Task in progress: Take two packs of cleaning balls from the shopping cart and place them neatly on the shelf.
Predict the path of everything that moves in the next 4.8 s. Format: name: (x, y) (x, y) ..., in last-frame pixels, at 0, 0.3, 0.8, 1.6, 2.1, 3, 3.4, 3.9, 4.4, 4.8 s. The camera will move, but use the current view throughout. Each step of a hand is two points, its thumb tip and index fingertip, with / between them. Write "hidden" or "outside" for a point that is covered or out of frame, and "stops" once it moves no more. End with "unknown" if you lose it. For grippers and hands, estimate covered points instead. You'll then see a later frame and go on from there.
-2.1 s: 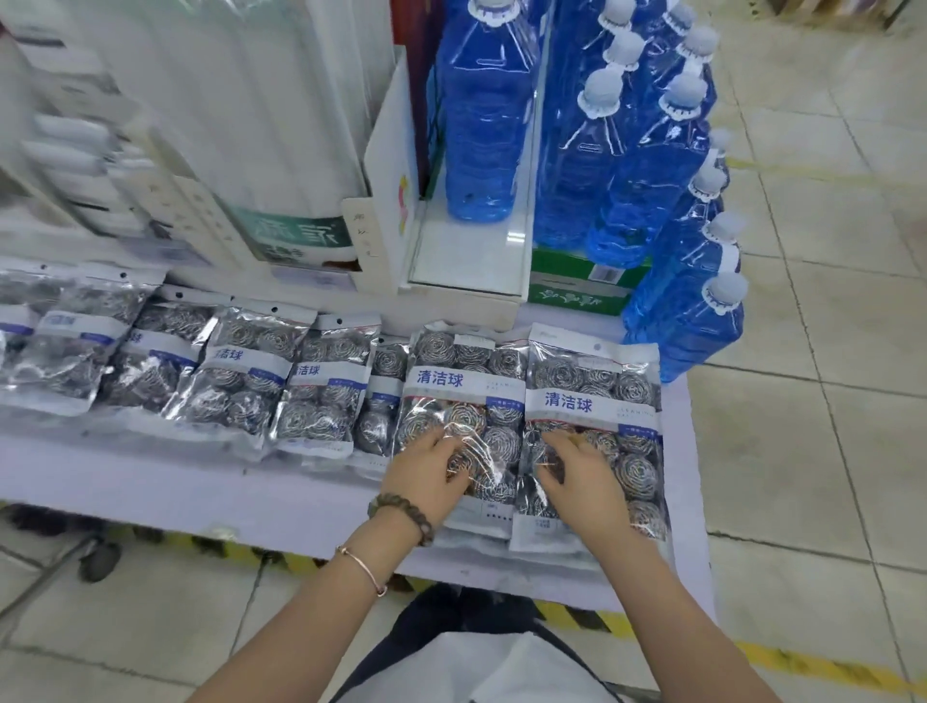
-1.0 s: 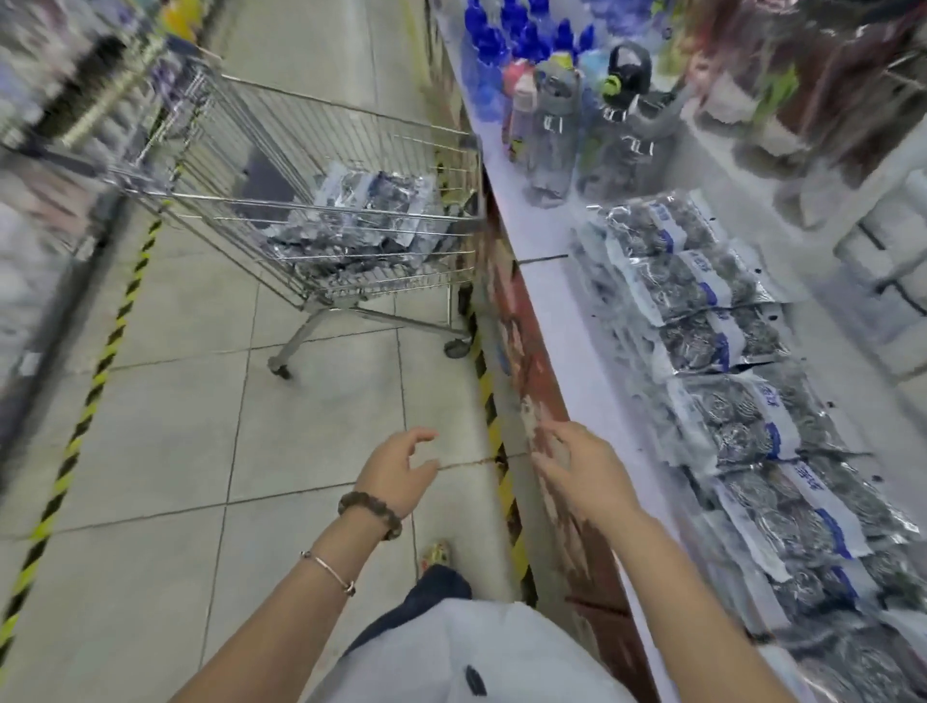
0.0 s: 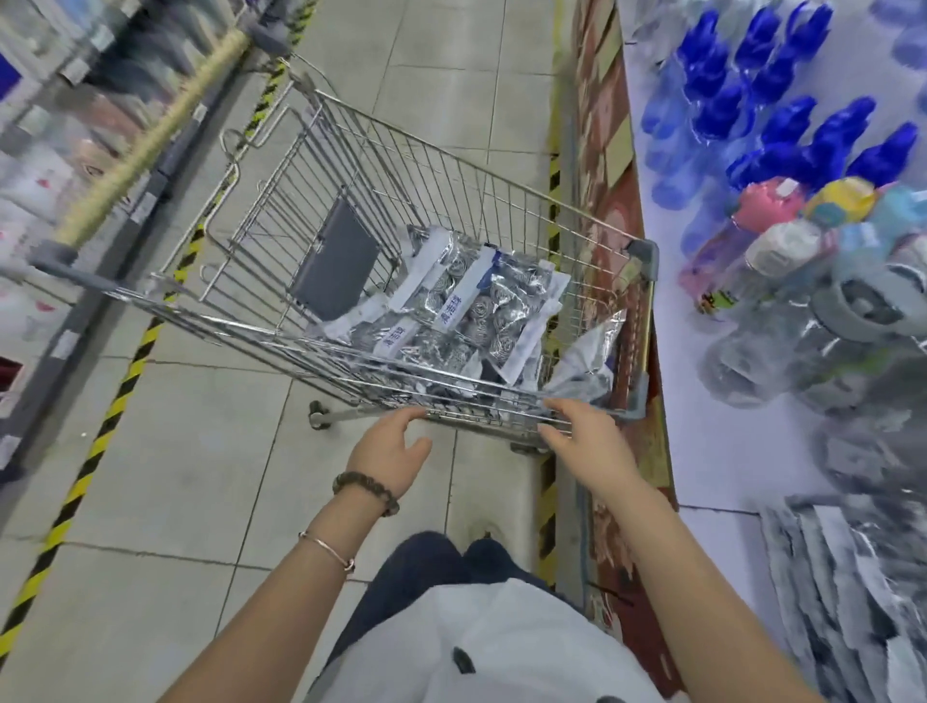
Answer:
pack of steel cleaning balls: (410, 345) (410, 345) (410, 345) (413, 340) (405, 299) (441, 237) (462, 276) (562, 367) outside outside
pack of steel cleaning balls: (485, 302) (485, 302) (485, 302) (473, 311) (492, 276) (595, 243) (603, 313) (681, 505) outside outside
left hand: (426, 432)/(426, 405) (417, 332)/(414, 319) (381, 334)/(384, 349) (405, 315)/(406, 346) (406, 270)/(377, 308) (425, 199)/(423, 208) (449, 226)/(437, 226) (566, 314)/(564, 312) (734, 653)/(729, 632) outside
right hand: (540, 421)/(545, 392) (517, 342)/(520, 327) (496, 282)/(501, 276) (480, 302)/(499, 299) (501, 261)/(526, 259) (598, 255)/(625, 230) (599, 336)/(611, 335) (676, 538)/(687, 545) outside outside

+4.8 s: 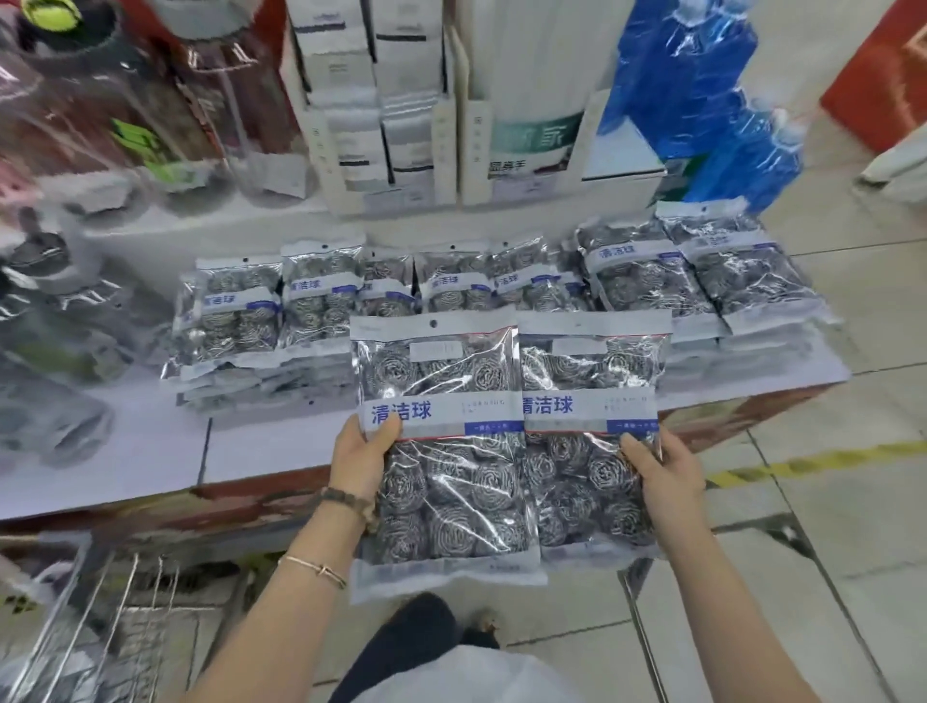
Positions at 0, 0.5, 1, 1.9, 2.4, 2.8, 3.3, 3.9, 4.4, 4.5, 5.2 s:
pack of steel cleaning balls: (443, 452) (564, 346) (659, 268) (685, 251) (679, 246) (684, 241) (678, 240) (681, 243) (681, 243) (681, 243) hidden
pack of steel cleaning balls: (591, 435) (696, 349) (778, 279) (813, 222) (771, 235) (769, 237) (773, 227) (783, 221) (783, 221) (783, 221) hidden
left hand: (396, 413)/(389, 409) (523, 317)/(514, 315) (618, 251)/(607, 261) (646, 242)/(605, 227) (705, 271)/(671, 243) (707, 264)/(671, 239) (703, 267)/(667, 238) (696, 265)/(667, 244) (643, 316)/(626, 306) (625, 346)/(606, 336) outside
right hand: (622, 436)/(619, 424) (730, 350)/(725, 346) (813, 277)/(810, 271) (834, 219)/(837, 213) (792, 226)/(789, 225) (755, 238)/(767, 215) (720, 257)/(711, 236) (722, 261)/(713, 235) (685, 280)/(659, 267) (660, 300)/(631, 285) (390, 549)/(353, 544)

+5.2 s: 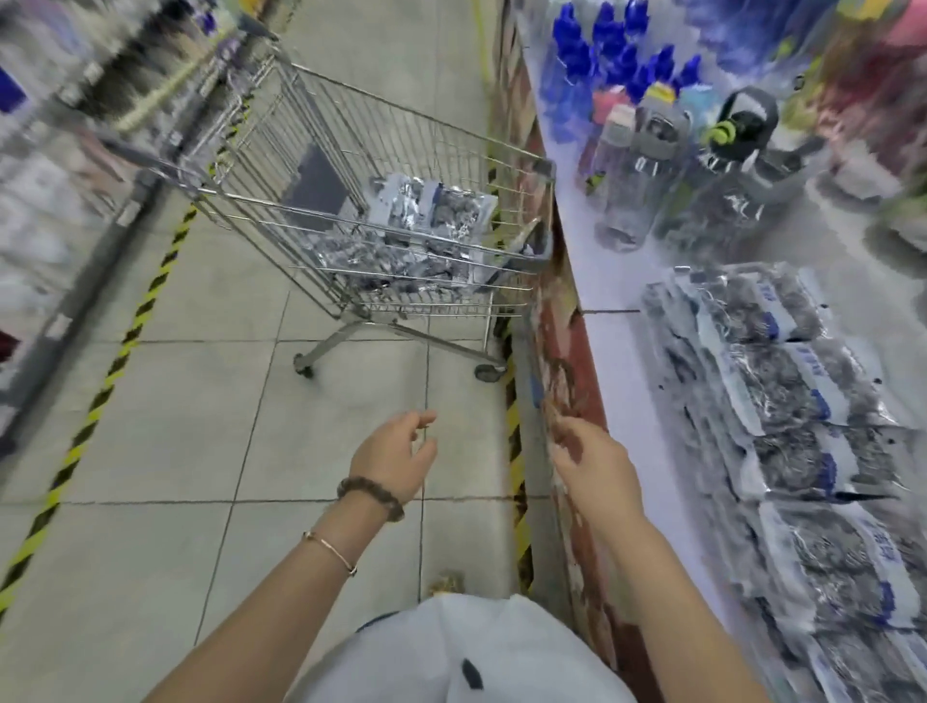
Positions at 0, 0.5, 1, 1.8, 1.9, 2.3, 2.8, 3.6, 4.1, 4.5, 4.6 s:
pack of steel cleaning balls: (355, 254) (355, 254) (355, 254) (355, 254) (373, 241) (401, 169) (412, 174) (378, 214) (376, 218) (379, 199) (385, 190)
pack of steel cleaning balls: (435, 215) (435, 215) (435, 215) (435, 215) (435, 215) (435, 215) (438, 214) (444, 214) (437, 222) (451, 176) (459, 166)
left hand: (430, 432)/(433, 412) (394, 292)/(397, 286) (347, 185)/(347, 184) (320, 220)/(322, 230) (320, 209)/(321, 214) (363, 105)/(363, 113) (355, 83)/(346, 82) (371, 191)/(367, 199) (371, 194)/(365, 207) (371, 183)/(365, 190) (374, 175)/(363, 180)
right hand: (552, 442)/(555, 413) (507, 288)/(507, 280) (443, 191)/(444, 192) (416, 215)/(418, 220) (419, 212)/(421, 217) (409, 181)/(427, 165) (422, 141)/(426, 155) (439, 206)/(457, 187) (442, 212)/(456, 206) (459, 171)/(474, 172) (466, 162)/(483, 162)

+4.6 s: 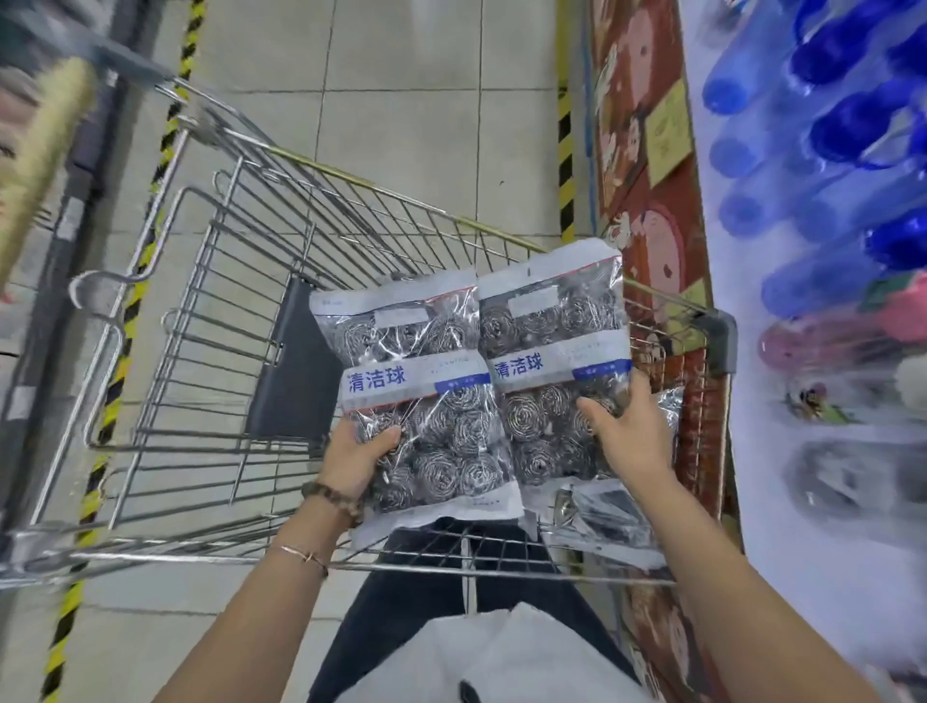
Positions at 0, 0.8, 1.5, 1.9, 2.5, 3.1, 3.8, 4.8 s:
pack of steel cleaning balls: (420, 403) (564, 494) outside outside outside outside outside outside
pack of steel cleaning balls: (558, 370) (748, 653) outside outside outside hidden hidden outside
left hand: (402, 428)/(382, 409) (524, 522)/(533, 457) outside outside outside unknown
right hand: (578, 396)/(608, 379) outside outside outside unknown

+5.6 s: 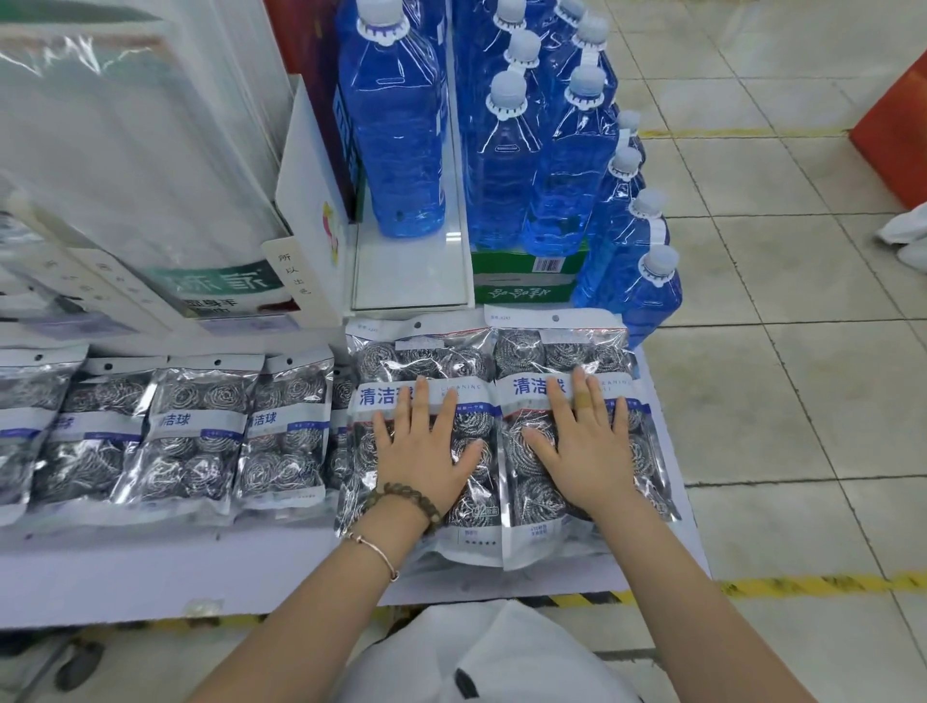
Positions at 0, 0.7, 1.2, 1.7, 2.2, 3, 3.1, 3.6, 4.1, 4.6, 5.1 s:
pack of steel cleaning balls: (577, 432) (560, 414) (560, 414) hidden hidden hidden hidden hidden hidden hidden hidden
left hand: (478, 435)/(449, 383) (419, 438)/(414, 408) outside/(132, 677) outside outside outside outside outside outside outside unknown
right hand: (528, 423)/(553, 373) (503, 409)/(508, 373) (260, 570)/(241, 534) outside outside outside outside outside outside outside outside

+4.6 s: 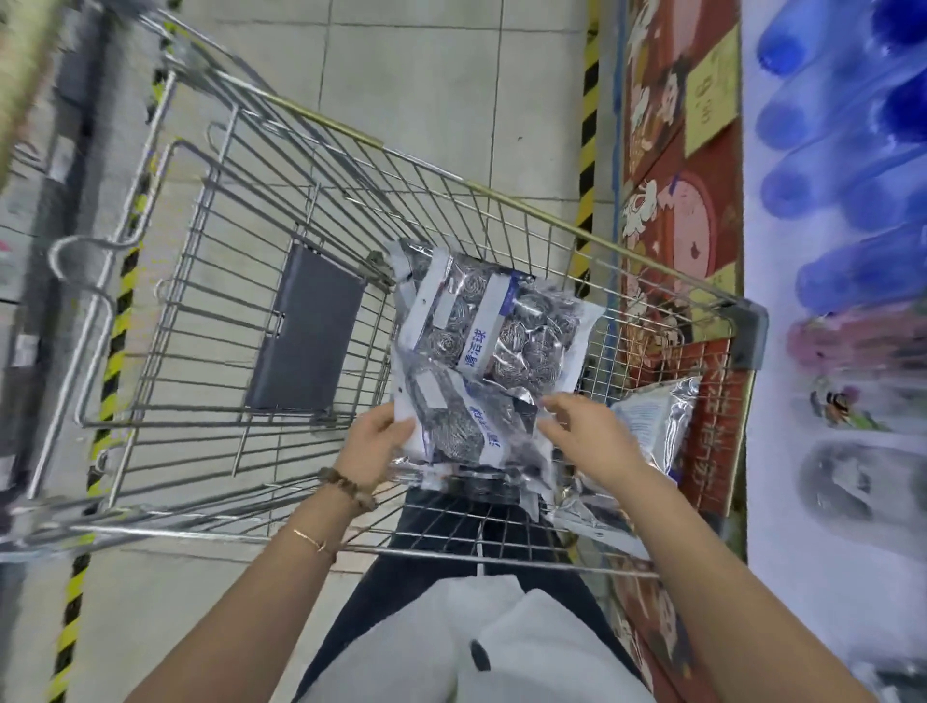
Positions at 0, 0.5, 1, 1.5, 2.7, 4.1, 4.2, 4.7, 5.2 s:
pack of steel cleaning balls: (471, 417) (456, 378) (480, 392) (496, 385) (419, 407) (476, 376) (494, 398) (728, 629) outside
pack of steel cleaning balls: (497, 325) hidden hidden hidden (513, 359) (729, 478) (739, 524) outside outside
left hand: (413, 421)/(422, 425) (386, 346)/(418, 335) (353, 311)/(419, 312) (468, 400)/(462, 386) (393, 409)/(390, 401) (428, 390)/(422, 349) (449, 415)/(449, 370) (704, 662)/(714, 621) outside
right hand: (539, 417)/(537, 395) (496, 385)/(510, 336) (540, 389)/(541, 372) (553, 381)/(546, 375) (520, 365)/(542, 366) (735, 544)/(734, 571) (740, 591)/(736, 620) outside outside

